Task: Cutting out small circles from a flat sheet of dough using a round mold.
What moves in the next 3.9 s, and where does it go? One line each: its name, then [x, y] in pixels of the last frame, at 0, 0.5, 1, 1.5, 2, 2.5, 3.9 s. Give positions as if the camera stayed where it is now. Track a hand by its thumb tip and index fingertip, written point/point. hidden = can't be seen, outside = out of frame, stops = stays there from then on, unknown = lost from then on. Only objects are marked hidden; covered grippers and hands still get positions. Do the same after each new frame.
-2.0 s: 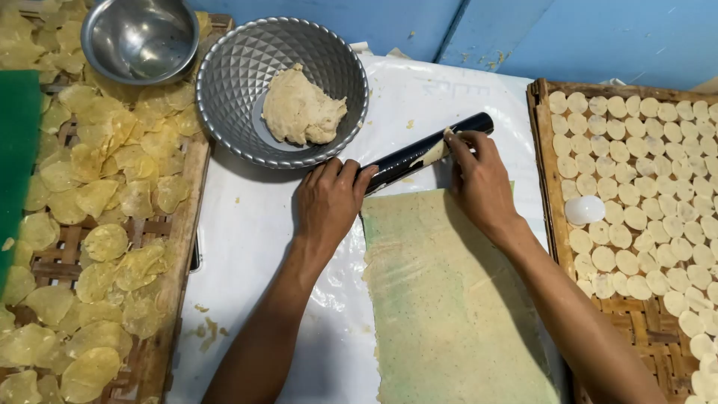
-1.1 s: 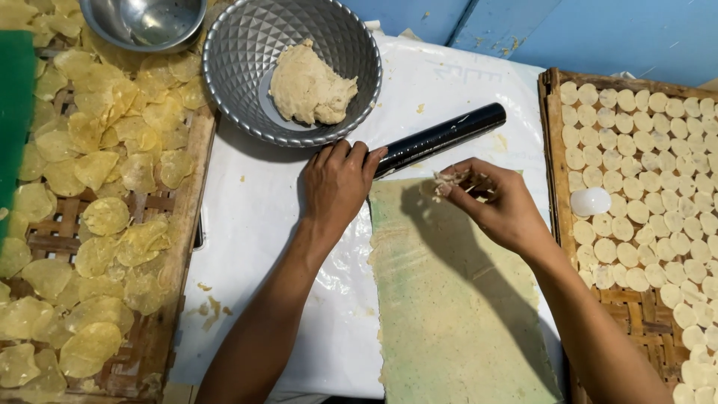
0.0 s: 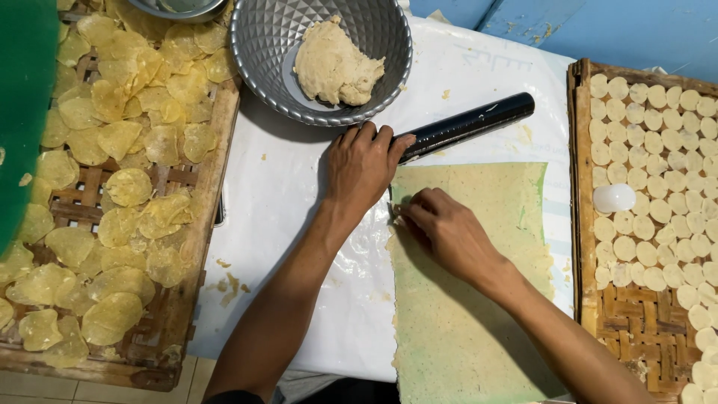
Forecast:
black rolling pin: [449, 132] [444, 131] [449, 207] [424, 190] [428, 204] [440, 224] [433, 230]
left hand: [411, 138]/[387, 138] [409, 160]/[388, 128] [407, 245]/[387, 211] [377, 189]/[359, 169] [364, 217]/[360, 224] [418, 208]/[393, 171] [406, 256]/[392, 226]
right hand: [408, 225]/[406, 221] [416, 259]/[413, 223] [442, 212]/[438, 179] [417, 170]/[411, 139] [422, 206]/[425, 163] [423, 223]/[411, 212] [423, 208]/[415, 201]

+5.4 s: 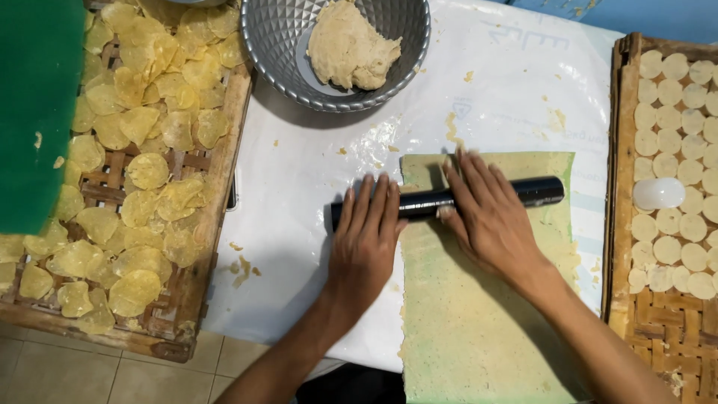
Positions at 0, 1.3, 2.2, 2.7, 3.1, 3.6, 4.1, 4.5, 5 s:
black rolling pin: [447, 203] [450, 225] [471, 232] [473, 230] [472, 213] [473, 201] [473, 203] [469, 194] [469, 195]
left hand: [408, 216]/[398, 185] [373, 237]/[392, 214] [433, 271]/[399, 215] [432, 264]/[402, 218] [440, 244]/[410, 192] [452, 239]/[412, 179] [404, 235]/[382, 196] [387, 220]/[402, 196] [377, 213]/[396, 188]
right hand: [438, 206]/[442, 164] [466, 252]/[463, 210] [447, 266]/[456, 224] [446, 241]/[454, 190] [444, 242]/[453, 191] [445, 220]/[450, 173] [447, 220]/[451, 176] [452, 206]/[447, 188] [407, 231]/[400, 226]

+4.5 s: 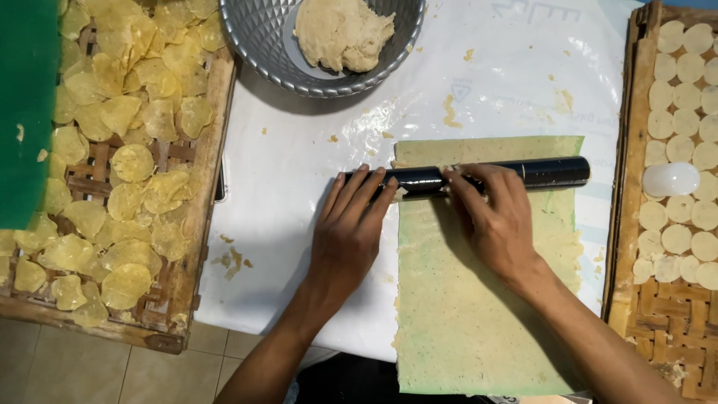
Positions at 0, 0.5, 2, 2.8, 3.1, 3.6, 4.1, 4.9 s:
black rolling pin: [464, 180] [465, 180] [468, 183] [463, 178] [464, 195] [460, 178] [459, 130] [435, 111]
left hand: [380, 207]/[394, 182] [369, 200]/[388, 174] [362, 201]/[390, 177] [390, 230]/[395, 189] [418, 253]/[398, 199] [434, 244]/[400, 173] [401, 164]/[380, 118] [358, 131]/[341, 114]
right hand: [449, 192]/[443, 173] [401, 219]/[394, 214] [397, 31]/[397, 33] [437, 199]/[447, 153] [453, 226]/[459, 184] [440, 196]/[452, 146] [421, 83]/[438, 46] [425, 146]/[441, 137]

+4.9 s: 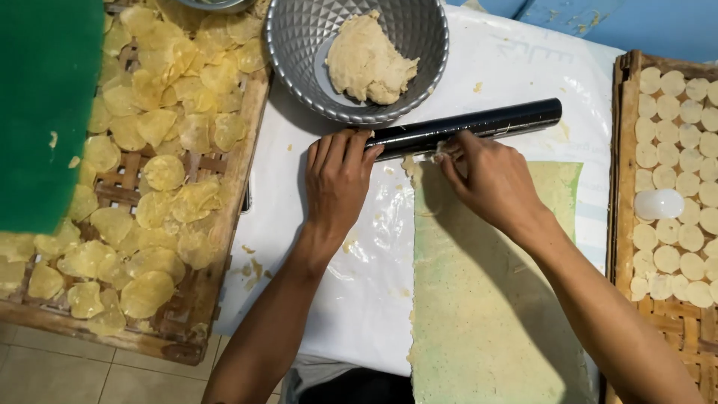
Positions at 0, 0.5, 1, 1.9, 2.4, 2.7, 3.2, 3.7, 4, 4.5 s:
black rolling pin: [451, 131] [449, 127] [447, 122] [485, 131] [501, 130] [497, 128] [522, 137] stops
green sheet covered with flat dough: [498, 281] [498, 281] [498, 281] [498, 281] [498, 281] [498, 281] [511, 267] [508, 268] [500, 262] [512, 267]
small scrap of dough: [442, 151] [414, 166] [396, 167] [620, 214] [601, 214] [612, 216] [624, 206] [624, 206] [624, 206] hidden
left hand: [382, 148]/[367, 132] [377, 137]/[363, 131] [375, 134]/[362, 130] [387, 150]/[375, 130] [393, 153]/[388, 129] [397, 155]/[412, 118] [424, 173]/[419, 114] [446, 210]/[420, 187] [427, 180]/[406, 159] [449, 201]/[453, 171]
right hand: [439, 163]/[453, 156] [423, 176]/[432, 162] [409, 175]/[410, 167] [596, 213]/[590, 203] [559, 236]/[553, 219] [573, 220]/[568, 195] [588, 180]/[597, 164] [594, 177]/[594, 154] [575, 168]/[580, 143] [509, 208]/[509, 182]

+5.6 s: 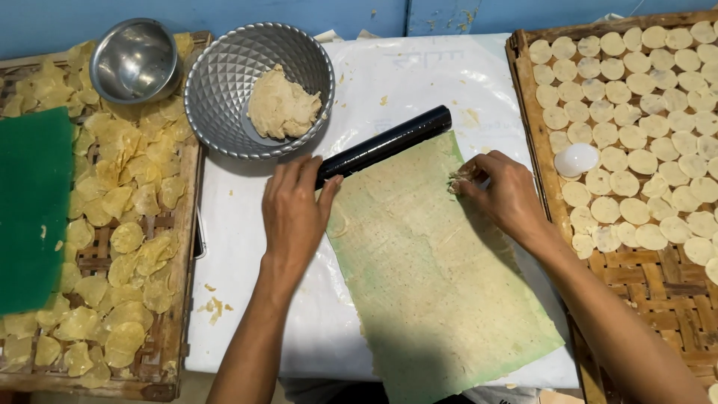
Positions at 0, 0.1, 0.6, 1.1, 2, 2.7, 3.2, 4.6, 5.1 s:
black rolling pin: [362, 155] [362, 155] [362, 160] [364, 148] [385, 170] [388, 181] [385, 181] [383, 226] [379, 202]
green sheet covered with flat dough: [432, 265] [432, 265] [432, 265] [434, 271] [419, 282] stops
small scrap of dough: [455, 183] [456, 183] [455, 193] [461, 187] [435, 199] [427, 200] [423, 206] hidden hidden
left hand: [339, 179]/[321, 161] [338, 182]/[328, 157] [336, 188]/[324, 168] [336, 171]/[322, 160] [373, 225]/[350, 208] [372, 229]/[348, 207] [371, 230]/[346, 208] [387, 252]/[379, 220] [375, 197]/[351, 156]
right hand: [468, 188]/[469, 178] [465, 186]/[464, 177] [467, 206]/[456, 192] [480, 207]/[463, 183] [458, 219]/[450, 206] [461, 222]/[441, 205] [434, 222]/[433, 213] [443, 205]/[439, 179] [427, 158]/[435, 122]

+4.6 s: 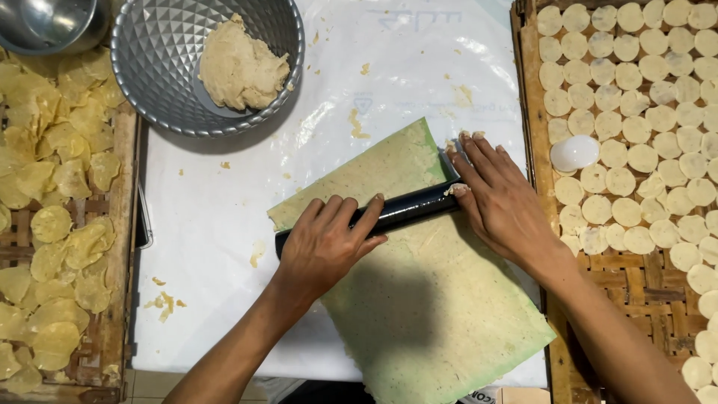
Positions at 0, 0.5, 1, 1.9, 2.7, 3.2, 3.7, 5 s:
black rolling pin: [387, 214] [384, 189] [387, 208] [409, 193] [395, 163] [388, 181] stops
left hand: [385, 238]/[379, 201] [376, 175]/[351, 123] [384, 227]/[369, 187] [402, 227]/[380, 172] [375, 210]/[342, 165] [381, 215]/[351, 173] stops
right hand: [451, 188]/[448, 156] [438, 131]/[451, 87] [453, 167]/[464, 112] [406, 216]/[407, 194] [476, 220]/[463, 208] [467, 205]/[474, 197] [498, 187]/[498, 189] [484, 188]/[479, 190]

